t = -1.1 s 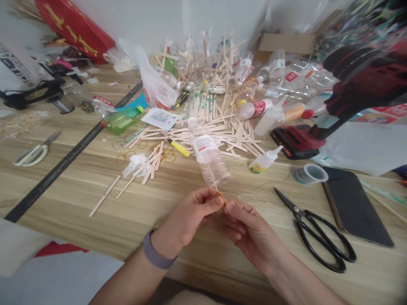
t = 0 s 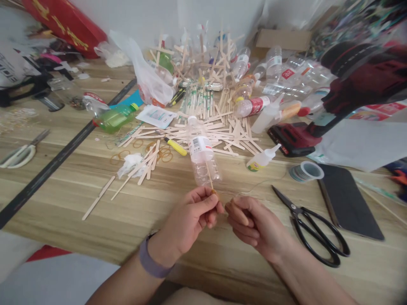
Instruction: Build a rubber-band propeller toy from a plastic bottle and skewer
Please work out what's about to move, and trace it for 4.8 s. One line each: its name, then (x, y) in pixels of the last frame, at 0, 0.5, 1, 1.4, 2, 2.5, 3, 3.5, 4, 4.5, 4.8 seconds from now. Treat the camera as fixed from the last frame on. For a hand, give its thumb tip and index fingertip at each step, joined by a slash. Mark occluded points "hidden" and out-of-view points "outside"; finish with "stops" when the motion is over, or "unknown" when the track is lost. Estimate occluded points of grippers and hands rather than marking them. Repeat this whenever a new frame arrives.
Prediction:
clear plastic bottle toy with skewer and propeller: (202, 150) (210, 149) (224, 132) (204, 148) (207, 147) (205, 150) (213, 149) (199, 146) (206, 147) (199, 151) (201, 144)
yellow rubber band: (217, 197) (219, 199) (229, 199) (221, 187) (221, 202) (219, 202) (217, 208) (220, 201) (224, 195) (217, 205) (220, 208)
left hand: (225, 195)/(217, 203) (230, 202)/(221, 210) (221, 203)/(232, 199) (216, 203)/(221, 196) (211, 200)/(222, 195) (213, 197)/(216, 198) (223, 196)/(219, 197) (223, 199)/(221, 199) (210, 198)/(217, 198) (217, 205)/(220, 217) (227, 210)/(226, 211)
right hand: (231, 198)/(244, 224) (224, 222)/(228, 237) (225, 201)/(227, 212) (229, 198)/(228, 209) (221, 203)/(221, 219) (216, 206)/(226, 223) (215, 213)/(222, 228) (216, 204)/(214, 210) (229, 200)/(224, 198) (221, 208)/(218, 214) (222, 211)/(224, 218)

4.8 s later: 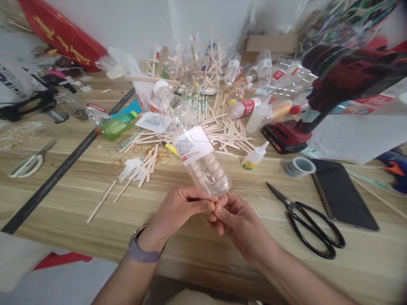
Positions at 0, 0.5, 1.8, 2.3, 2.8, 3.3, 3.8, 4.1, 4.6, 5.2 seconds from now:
clear plastic bottle toy with skewer and propeller: (193, 145) (202, 148) (208, 149) (220, 157) (203, 144) (217, 141) (220, 142) (220, 141) (220, 140) (220, 135)
yellow rubber band: (213, 203) (214, 196) (216, 195) (219, 202) (219, 195) (221, 190) (220, 196) (221, 196) (223, 195) (224, 194)
left hand: (219, 204)/(219, 207) (223, 198)/(218, 206) (223, 197)/(215, 205) (225, 206)/(217, 214) (221, 197)/(224, 203) (216, 201)/(214, 205) (203, 193)/(203, 202) (201, 198)/(212, 201) (204, 200)/(214, 198) (207, 195)/(211, 197)
right hand: (214, 206)/(218, 213) (213, 204)/(215, 209) (230, 189)/(236, 203) (221, 216)/(231, 233) (214, 209)/(218, 212) (220, 197)/(223, 205) (220, 204)/(223, 215) (221, 207)/(224, 214) (223, 209)/(226, 216) (221, 202)/(223, 213)

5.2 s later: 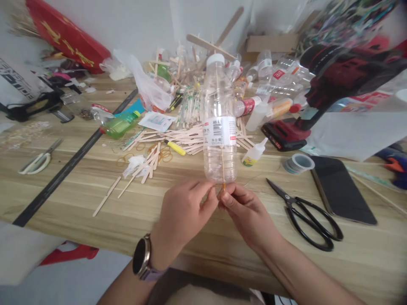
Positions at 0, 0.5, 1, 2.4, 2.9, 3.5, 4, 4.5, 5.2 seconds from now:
clear plastic bottle toy with skewer and propeller: (220, 130) (215, 135) (200, 143) (199, 135) (215, 141) (220, 147) (217, 147) (216, 150) (212, 150)
yellow rubber band: (225, 187) (220, 192) (212, 196) (218, 185) (221, 188) (220, 187) (218, 185) (220, 190) (217, 199)
left hand: (208, 189)/(212, 191) (206, 185)/(201, 201) unknown
right hand: (221, 194)/(224, 205) (217, 196)/(220, 210) (211, 202)/(216, 218) (225, 186)/(231, 199) (226, 182)/(227, 191) (223, 182)/(224, 194) (227, 183)/(224, 185) (226, 189)/(224, 194) (217, 186)/(220, 200)

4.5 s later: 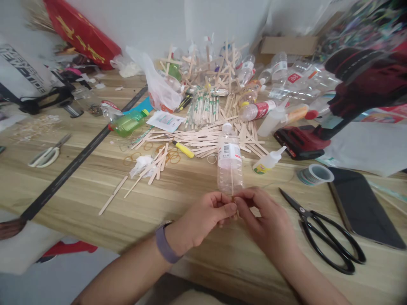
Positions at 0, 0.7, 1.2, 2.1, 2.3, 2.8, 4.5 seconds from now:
clear plastic bottle toy with skewer and propeller: (230, 156) (225, 156) (202, 162) (200, 183) (196, 183) (185, 170) (183, 169)
yellow rubber band: (233, 199) (230, 209) (227, 219) (204, 258) (203, 258) (197, 246) (219, 221)
white plastic pull ring: (212, 158) (212, 158) hidden hidden hidden (211, 172) (210, 170)
left hand: (245, 205)/(233, 210) (246, 206)/(236, 219) (182, 139)/(196, 143) (189, 146)/(212, 161) (188, 149)/(208, 160) (171, 139)/(196, 151) (166, 144)/(187, 147)
right hand: (238, 198)/(236, 203) (231, 196)/(232, 209) (226, 220)/(224, 230) (215, 190)/(207, 172) (220, 185)/(214, 183) (230, 172)/(232, 181) unknown

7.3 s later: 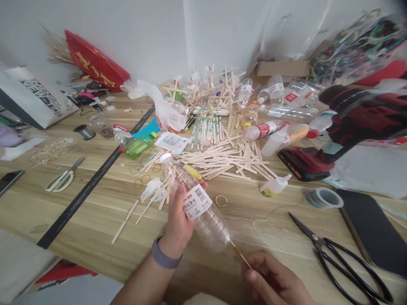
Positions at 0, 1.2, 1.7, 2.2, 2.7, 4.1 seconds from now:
clear plastic bottle toy with skewer and propeller: (196, 202) (198, 202) (205, 201) (220, 197) (219, 202) (208, 208)
yellow rubber band: (240, 252) (240, 253) (244, 257) (243, 270) (224, 300) (189, 293)
white plastic pull ring: (221, 201) (221, 201) (221, 201) (233, 196) (245, 191) (248, 200)
left hand: (182, 183)/(192, 181) (183, 182)/(196, 181) (189, 186)/(201, 182) (216, 218)/(244, 227) (210, 214)/(232, 225) (205, 200)/(218, 197)

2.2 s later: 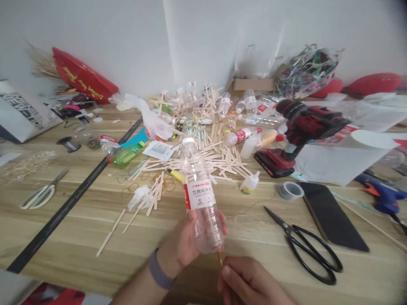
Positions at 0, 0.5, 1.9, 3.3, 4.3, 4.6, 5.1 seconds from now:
clear plastic bottle toy with skewer and propeller: (200, 195) (198, 198) (188, 204) (179, 202) (175, 200) (173, 197) (182, 206)
yellow rubber band: (219, 255) (201, 280) (170, 280) (168, 269) (164, 264) (167, 266) (171, 279)
white plastic pull ring: (211, 193) (221, 188) (222, 194) (236, 194) (264, 194) (310, 195) (220, 197)
left hand: (194, 210)/(219, 217) (189, 208)/(210, 217) (185, 197)/(199, 195) (174, 198)/(188, 193) (169, 196)/(183, 192) (169, 193)/(182, 188) (177, 200)/(190, 192)
right hand: (221, 263)/(225, 296) (219, 190)/(219, 200) (224, 191)/(222, 208) (241, 192)/(240, 212) (270, 190)/(268, 206) (316, 187)/(321, 209) (224, 191)/(226, 212)

